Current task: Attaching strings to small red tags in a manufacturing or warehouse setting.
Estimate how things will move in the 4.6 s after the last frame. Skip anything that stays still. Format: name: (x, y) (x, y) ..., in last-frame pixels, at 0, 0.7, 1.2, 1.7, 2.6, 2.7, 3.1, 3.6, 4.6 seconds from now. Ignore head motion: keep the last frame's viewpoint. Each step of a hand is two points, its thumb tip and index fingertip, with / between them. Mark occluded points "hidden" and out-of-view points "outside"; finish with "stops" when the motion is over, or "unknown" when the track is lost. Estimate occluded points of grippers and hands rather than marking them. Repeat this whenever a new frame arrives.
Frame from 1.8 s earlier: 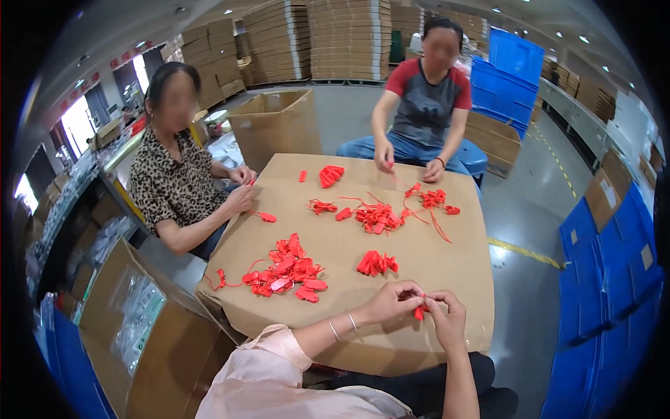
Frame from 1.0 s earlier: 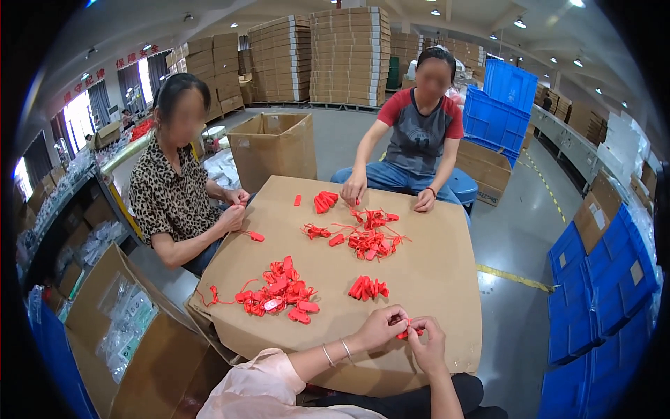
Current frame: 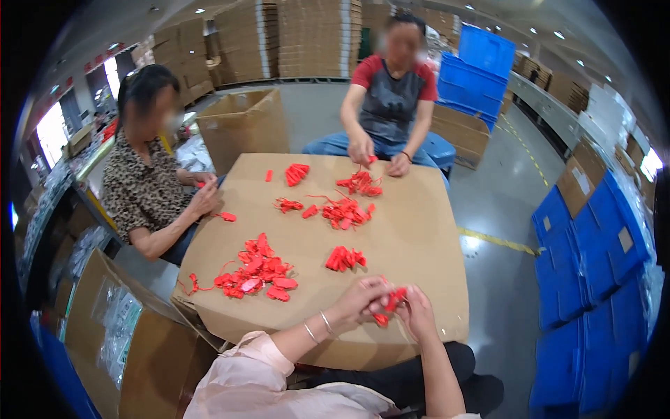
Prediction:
small bunch of red corded tags: (385, 311) (375, 307) (371, 304) (386, 313) (395, 296) (397, 296) (394, 291) (384, 306) (362, 307)
left hand: (388, 286)/(387, 294) (378, 276)/(378, 285) (376, 298)/(376, 303) (391, 307)/(398, 305) (392, 284)/(394, 278) (392, 284)/(393, 277) (390, 280)/(392, 272) (378, 302)/(378, 302) (367, 309)/(368, 305)
right hand: (403, 294)/(402, 292) (400, 298)/(393, 291) (397, 304)/(390, 299) (414, 290)/(412, 282) (408, 289)/(405, 280) (408, 288)/(408, 280) (403, 296)/(402, 284) (402, 294)/(400, 288) (379, 303)/(380, 297)

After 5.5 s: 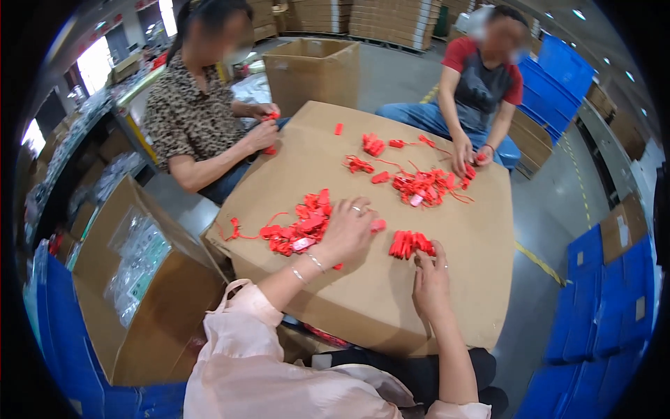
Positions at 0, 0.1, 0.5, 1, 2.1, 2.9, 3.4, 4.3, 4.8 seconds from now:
small bunch of red corded tags: (373, 225) (372, 223) (411, 200) hidden hidden (371, 222) stops
stack of flat red sleeves: (410, 245) (414, 255) (427, 262) (441, 262) (391, 263) (398, 262) (405, 262) stops
tangle of red corded tags: (423, 188) (423, 188) (423, 188) (436, 187) (444, 216) (445, 209) stops
flat red sleeve: hidden hidden hidden hidden hidden hidden hidden (441, 267) (446, 282)
left hand: (373, 228)/(376, 217) (370, 225)/(373, 215) (409, 205)/(407, 198) (423, 201)/(424, 183) (427, 220)/(431, 198) (411, 244)/(405, 239) (417, 251)/(410, 245) (439, 266)/(443, 266) (442, 275)/(449, 274)
right hand: (422, 271)/(422, 254) (429, 275)/(430, 259) (441, 284)/(447, 266) (443, 284)/(455, 265) (464, 280)/(467, 272) (459, 271)/(463, 271) (454, 278)/(455, 272) (461, 277)/(461, 277) (461, 288)/(463, 289)

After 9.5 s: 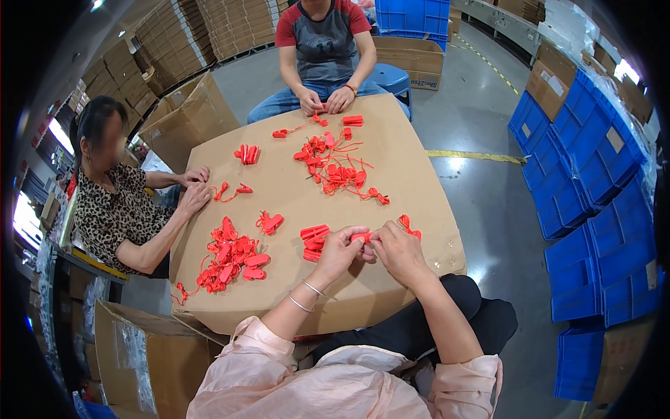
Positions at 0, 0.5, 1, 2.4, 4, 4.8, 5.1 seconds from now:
flat red sleeve: (361, 238) (362, 238) (364, 241) (352, 241) (377, 279) (383, 270) (383, 264)
blue plastic stool: (390, 80) (390, 80) (390, 80) (390, 80) (390, 80) (445, 98) (513, 116)
left hand: (361, 237)/(367, 230) (362, 239)/(369, 231) (367, 241)/(375, 234) (345, 228)/(347, 236) (365, 275)/(369, 276) (374, 270)/(377, 273) (375, 242)/(377, 246)
right hand: (375, 243)/(379, 239) (375, 244)/(380, 240) (375, 245)/(380, 239) (539, 233)/(539, 230) (408, 96)/(407, 102) (447, 80)/(454, 86) (510, 137)/(522, 139)

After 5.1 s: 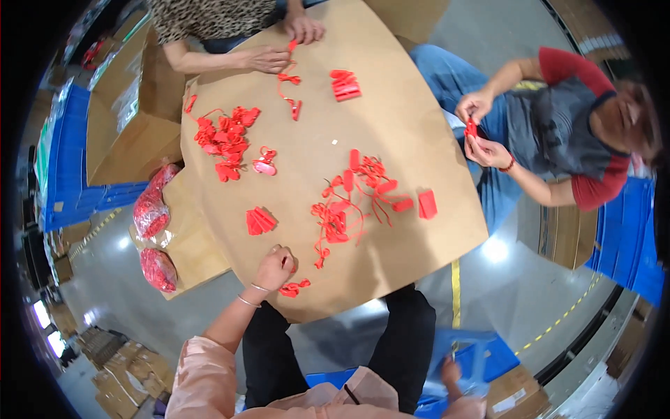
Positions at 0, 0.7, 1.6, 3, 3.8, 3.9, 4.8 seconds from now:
red tag with bundled cord: (293, 288) (293, 288) (293, 288) (311, 278) (305, 275) (298, 279) (303, 275)
flat red sleeve: (276, 265) (281, 268) (280, 265) (304, 259) (299, 257) (291, 262) (299, 259)
blue plastic stool: (461, 367) (344, 343) hidden hidden hidden hidden hidden
clear bag of red parts: hidden hidden hidden (234, 191) (224, 214) (204, 226) (139, 260)
left hand: (288, 258)/(287, 259) (279, 260)/(278, 263) (279, 260)/(280, 261) (252, 201)/(254, 203) (247, 228)/(246, 224) (222, 233)/(226, 231) (148, 240)/(151, 239)
right hand: (448, 355)/(446, 366) (419, 355)/(426, 357) (448, 317)/(458, 309) (312, 263)/(312, 262) (308, 260)/(308, 260) (300, 265)/(300, 265) (307, 261)/(308, 261)

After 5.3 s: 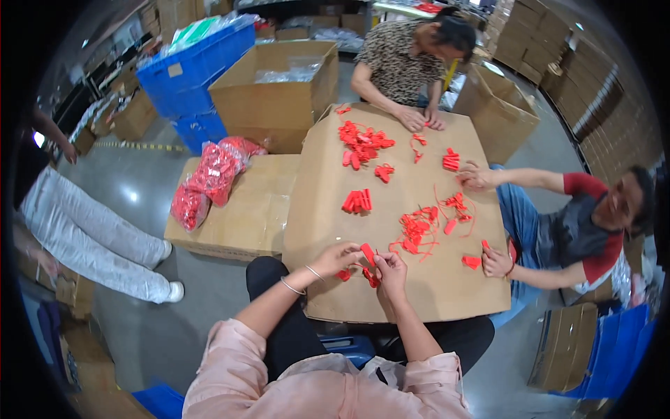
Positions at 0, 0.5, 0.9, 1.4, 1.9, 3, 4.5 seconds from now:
red tag with bundled cord: (361, 275) (395, 275) (420, 283) (419, 288) (420, 290) (418, 296) (421, 302)
flat red sleeve: (367, 253) (416, 254) (380, 276) (378, 282) (379, 284) stops
left hand: (359, 255)/(363, 252) (379, 260)/(382, 262) (370, 269)/(375, 268) (370, 277)/(375, 276) (374, 279)/(378, 279) stops
right hand: (377, 255)/(377, 256) (423, 259)/(423, 256) (391, 285)/(392, 281) (388, 289)/(389, 288) (387, 291)/(389, 289) (390, 292)/(393, 290) (392, 291)/(394, 289)

